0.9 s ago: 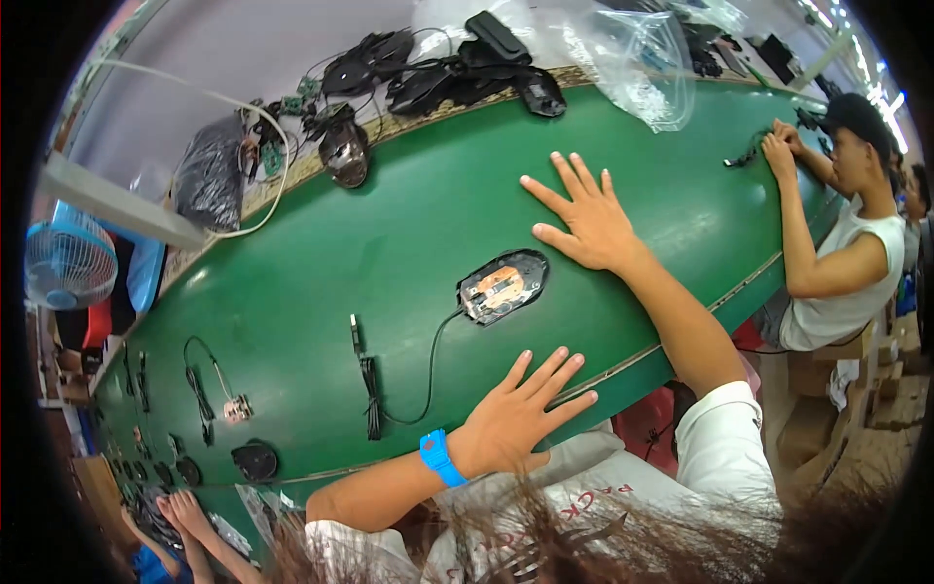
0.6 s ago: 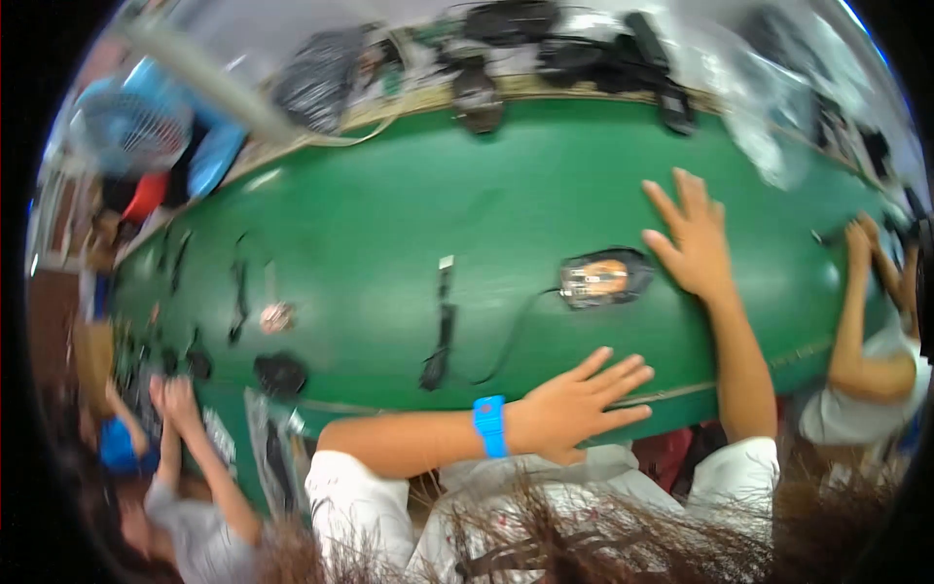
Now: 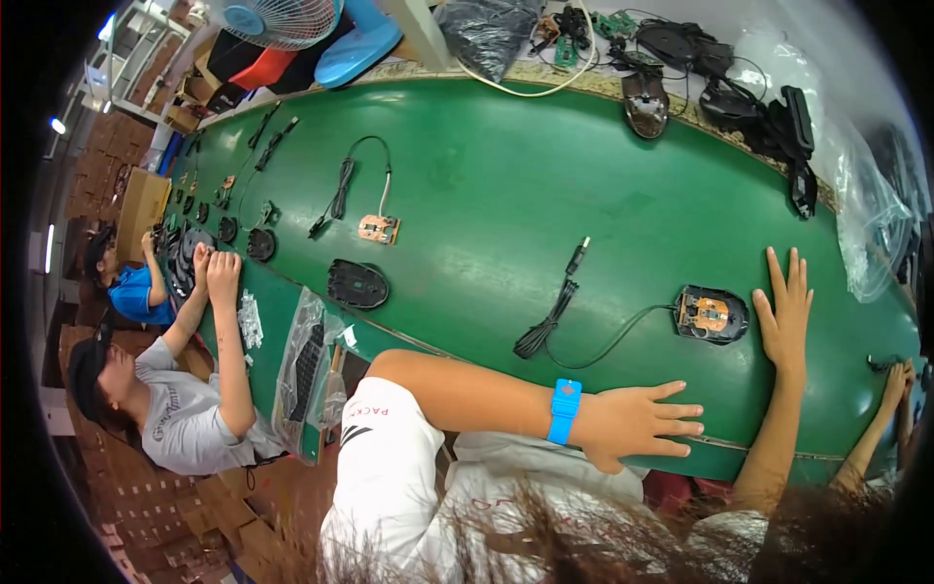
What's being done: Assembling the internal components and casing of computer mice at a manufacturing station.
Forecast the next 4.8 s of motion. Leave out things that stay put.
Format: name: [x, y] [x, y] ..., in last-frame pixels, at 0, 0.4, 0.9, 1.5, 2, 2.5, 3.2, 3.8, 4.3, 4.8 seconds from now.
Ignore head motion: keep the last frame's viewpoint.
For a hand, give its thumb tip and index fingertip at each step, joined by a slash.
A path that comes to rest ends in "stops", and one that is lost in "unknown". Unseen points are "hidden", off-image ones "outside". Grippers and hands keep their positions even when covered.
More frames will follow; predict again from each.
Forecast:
right hand: [760, 292]/[772, 253] [771, 285]/[790, 248] [778, 280]/[804, 243] [784, 279]/[807, 244] [780, 289]/[797, 262] [781, 289]/[799, 265] [784, 291]/[804, 266] [818, 296]/[842, 301] [824, 298]/[846, 296] [852, 242]/[860, 233]

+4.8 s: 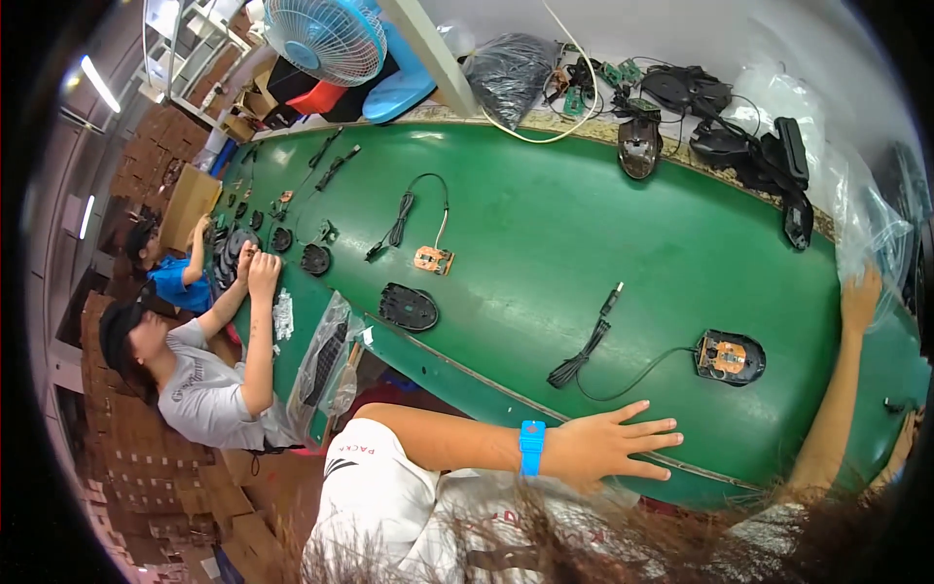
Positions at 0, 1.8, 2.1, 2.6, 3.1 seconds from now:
black mouse bottom shell: [409, 307] [409, 307] [409, 307] [443, 301] [565, 341]
small clear plastic lens: hidden [838, 312] [816, 311] [812, 317] [581, 341]
left hand: [601, 481]/[665, 474] [599, 476]/[654, 476] [519, 408]/[545, 404] [434, 326]/[428, 270] [551, 368]/[558, 307]
right hand: [859, 271]/[867, 261] [847, 318]/[855, 309] [819, 321]/[828, 310] [811, 330]/[817, 318] [591, 344]/[589, 330]

